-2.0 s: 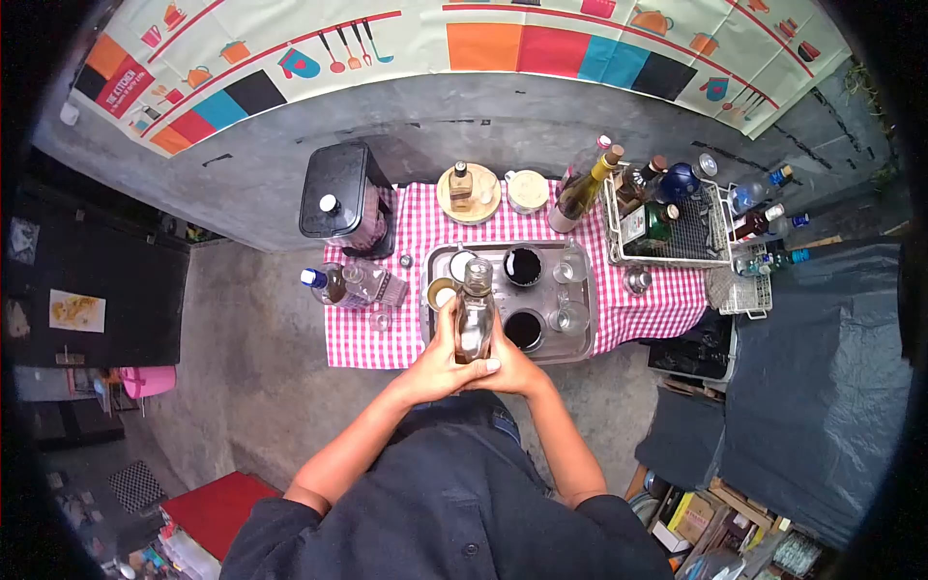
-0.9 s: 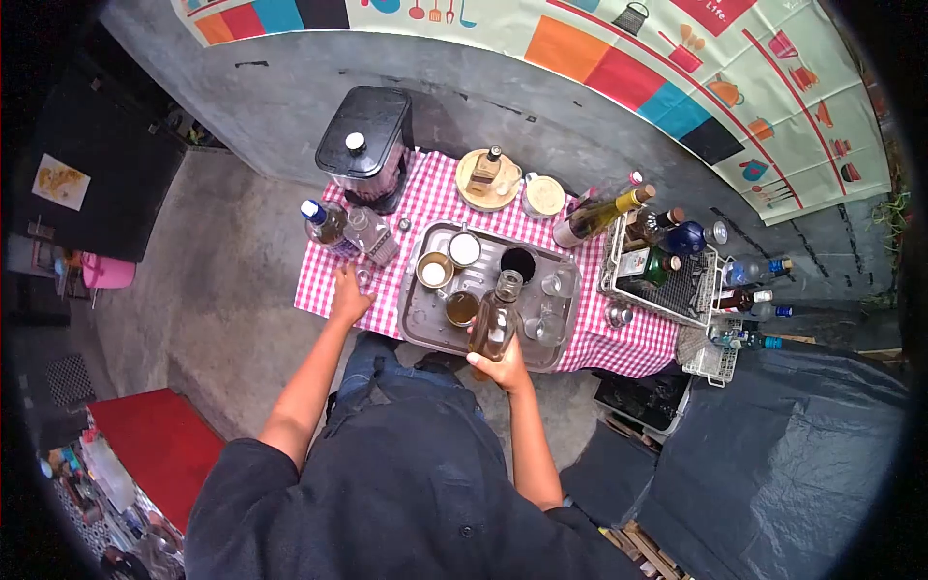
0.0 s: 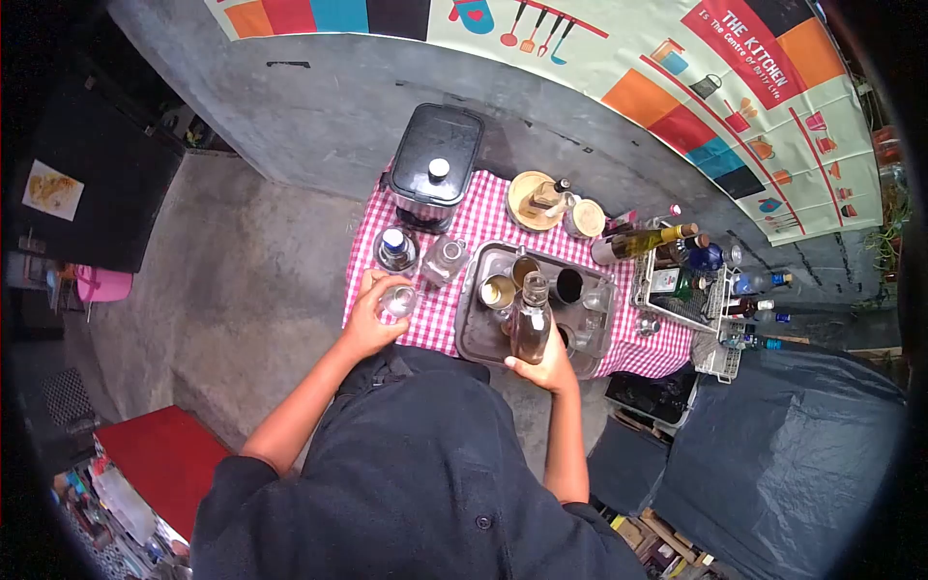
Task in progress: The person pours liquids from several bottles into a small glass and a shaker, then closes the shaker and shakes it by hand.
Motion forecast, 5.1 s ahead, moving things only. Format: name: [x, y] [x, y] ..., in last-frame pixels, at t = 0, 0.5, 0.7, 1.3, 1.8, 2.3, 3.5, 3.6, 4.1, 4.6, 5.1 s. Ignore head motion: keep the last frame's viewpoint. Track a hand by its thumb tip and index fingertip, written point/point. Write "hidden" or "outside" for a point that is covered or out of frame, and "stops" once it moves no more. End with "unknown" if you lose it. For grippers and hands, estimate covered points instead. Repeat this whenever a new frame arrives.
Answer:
flat glass bottle of amber liquor: [531, 322] [454, 314] [432, 312] [419, 308] [435, 312] [436, 317] [430, 313] stops
small clear shot glass: [396, 303] [345, 268] [325, 266] [305, 260] [321, 268] [337, 276] stops
left hand: [404, 319]/[405, 285] [397, 313]/[415, 277] [392, 316]/[410, 275] [395, 313]/[409, 267] [404, 317]/[417, 271] stops
right hand: [506, 364]/[529, 297] [477, 372]/[490, 286] [474, 370]/[481, 286] [489, 372]/[494, 287] [499, 371]/[503, 288] [504, 376]/[513, 291] [494, 373]/[503, 289] stops

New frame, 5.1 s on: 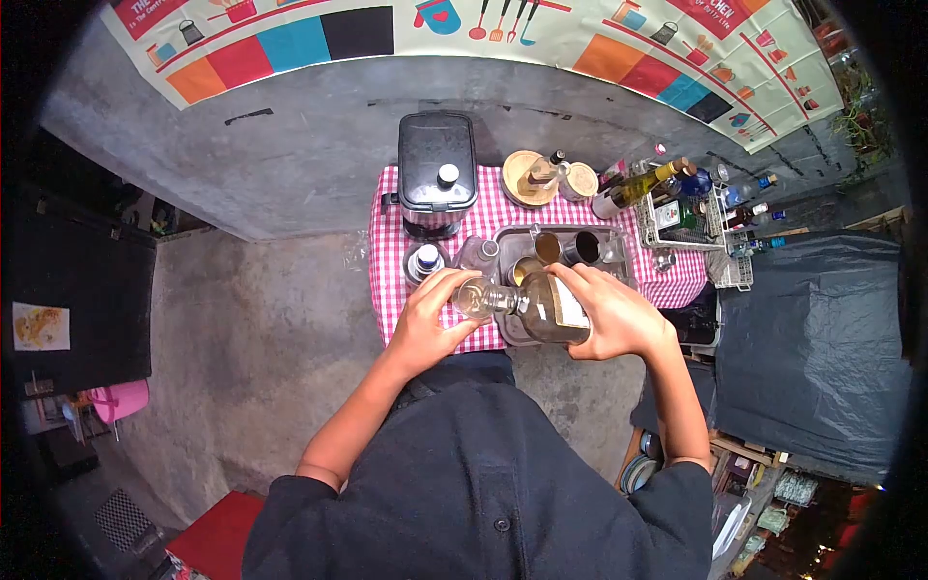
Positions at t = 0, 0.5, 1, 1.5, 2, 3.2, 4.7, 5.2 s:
flat glass bottle of amber liquor: [550, 307] [549, 309] [519, 323] [470, 316] [453, 309] [469, 308] stops
small clear shot glass: [473, 297] [476, 299] [466, 302] [421, 310] [413, 315] [469, 310] [524, 282] [535, 290]
left hand: [482, 321]/[476, 276] [486, 323]/[480, 278] [478, 325]/[471, 282] [437, 332]/[422, 292] [432, 334]/[415, 297] [477, 331]/[471, 287] [537, 288]/[514, 273] [549, 298]/[524, 277]
right hand: [575, 344]/[559, 266] [577, 345]/[560, 267] [523, 360]/[517, 293] [462, 340]/[462, 292] [449, 328]/[453, 284] [543, 322]/[548, 278] [567, 318]/[557, 284] [574, 315]/[568, 274]

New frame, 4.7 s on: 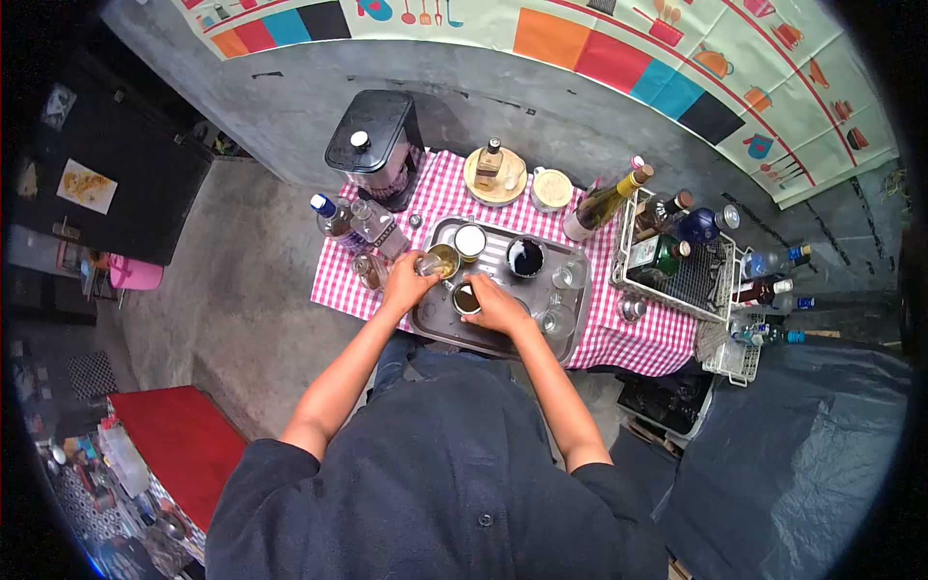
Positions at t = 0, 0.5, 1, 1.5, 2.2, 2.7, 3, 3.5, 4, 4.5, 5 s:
flat glass bottle of amber liquor: [368, 273] [368, 273] [368, 273] [368, 273] [375, 271] [374, 279] [380, 292] [419, 279] [474, 286] [519, 265] [501, 239]
small clear shot glass: [428, 265] [418, 270] [339, 281] [308, 256] [296, 242] [298, 241] [303, 243] [330, 247] [401, 282] [427, 304] [428, 284]
left hand: [439, 275]/[422, 253] [431, 283]/[413, 254] [351, 295]/[334, 267] [313, 269]/[308, 243] [298, 257]/[300, 227] [300, 257]/[301, 227] [303, 259]/[305, 228] [332, 269]/[333, 229] [399, 310]/[403, 257] [448, 327]/[453, 271] [429, 318]/[437, 254]
right hand: [465, 321]/[466, 280] [467, 318]/[476, 272] [430, 304]/[435, 282] [368, 301]/[391, 271] [368, 281]/[387, 271] [366, 287]/[382, 279] [372, 305]/[386, 297] [405, 297]/[428, 273] [481, 310]/[493, 259] [529, 283]/[531, 234] [517, 252]/[509, 213]

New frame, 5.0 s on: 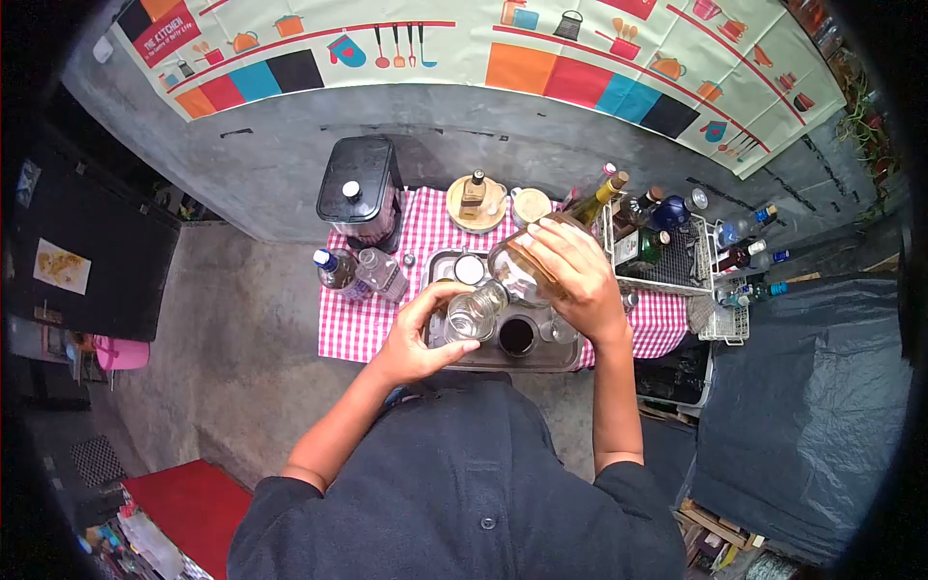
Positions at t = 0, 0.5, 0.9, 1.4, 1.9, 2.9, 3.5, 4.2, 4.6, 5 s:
flat glass bottle of amber liquor: [528, 267] [486, 247] [452, 235] [446, 227] [451, 231] [400, 332] [367, 314] stops
small clear shot glass: [465, 319] [418, 305] [386, 294] [385, 285] [391, 289] [315, 302] [274, 307] [303, 308] [393, 317] [425, 312]
left hand: [473, 349]/[467, 290] [425, 335]/[425, 277] [389, 325]/[390, 268] [386, 318]/[389, 261] [396, 324]/[394, 263] [318, 325]/[314, 286] [279, 327]/[274, 288] [306, 329]/[307, 286] [395, 340]/[395, 298] [433, 328]/[427, 297]
right hand: [539, 275]/[531, 243] [508, 264]/[493, 228] [485, 249]/[463, 212] [477, 242]/[457, 205] [483, 243]/[459, 207] [401, 354]/[408, 329] [375, 329]/[374, 305] [422, 343]/[441, 302] [497, 337]/[513, 285] [509, 349]/[512, 294]

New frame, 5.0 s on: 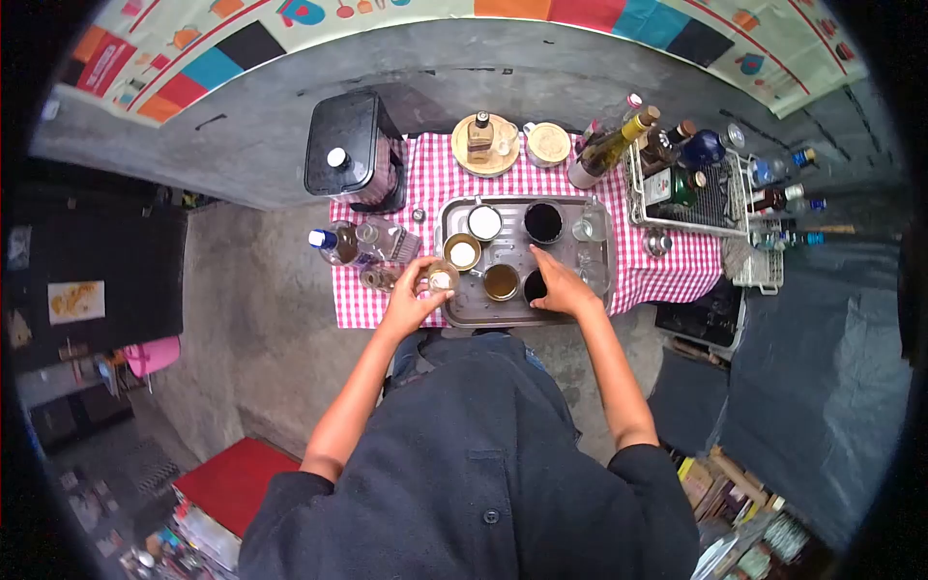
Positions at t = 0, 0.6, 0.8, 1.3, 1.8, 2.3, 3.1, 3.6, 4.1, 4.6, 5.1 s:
flat glass bottle of amber liquor: [378, 277] [378, 277] [378, 277] [378, 277] [378, 277] [379, 278] [389, 291] [425, 289] [458, 254] [442, 222] [390, 211]
small clear shot glass: [439, 278] [458, 256] [460, 254] [431, 300] [356, 317] [311, 306] [305, 302] [344, 297] [397, 296] [405, 286] [376, 277]
left hand: [450, 296]/[440, 262] [466, 271]/[450, 242] [463, 267]/[449, 238] [446, 312]/[424, 284] [370, 328]/[349, 302] [320, 318]/[307, 291] [316, 314]/[303, 286] [355, 318]/[341, 280] [404, 323]/[391, 271] [415, 317]/[404, 260] [384, 310]/[376, 250]
right hand: [535, 305]/[534, 246] [539, 304]/[540, 244] [541, 306]/[544, 243] [545, 282]/[541, 251] [423, 318]/[415, 278] [392, 303]/[395, 262] [400, 302]/[403, 278] [436, 308]/[436, 267] [487, 272]/[488, 221] [502, 231]/[477, 192] [478, 218]/[445, 181]

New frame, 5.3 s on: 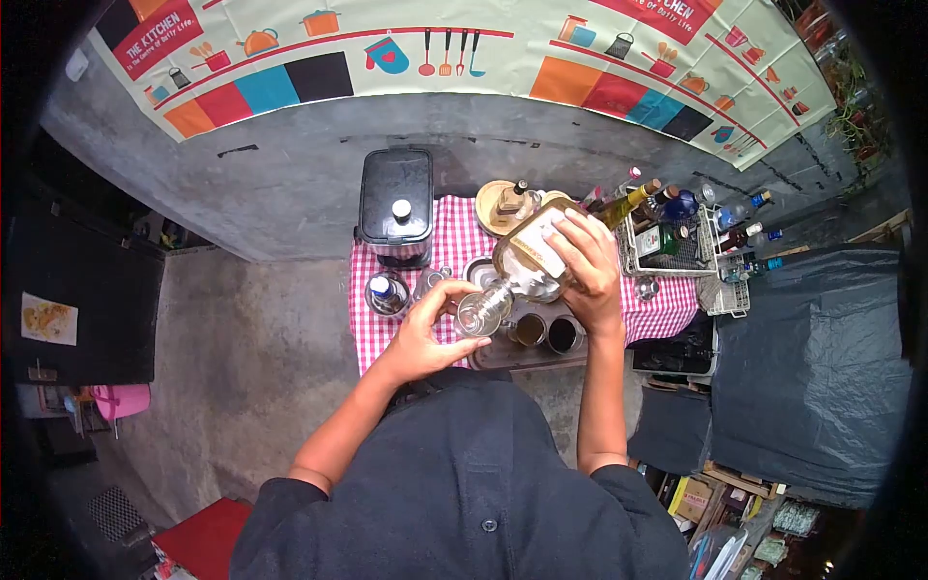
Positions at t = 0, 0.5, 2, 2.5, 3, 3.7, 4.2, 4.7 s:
flat glass bottle of amber liquor: [539, 252] [538, 251] [481, 335] [413, 339] stops
small clear shot glass: [476, 315] [476, 313] [400, 329] [341, 355] [341, 365] [388, 360] [474, 339] [488, 309]
left hand: [482, 346]/[477, 291] [483, 343]/[475, 289] [415, 356]/[397, 310] [352, 375]/[336, 336] [354, 385]/[336, 346] [401, 378]/[379, 340] [485, 354]/[471, 323] [500, 319]/[483, 300]
right hand: [559, 264]/[550, 235] [560, 261]/[551, 234] [480, 352]/[483, 319] [415, 355]/[414, 330] [416, 350]/[412, 325] [457, 373]/[454, 332] [539, 334]/[549, 291] [548, 336]/[550, 297]

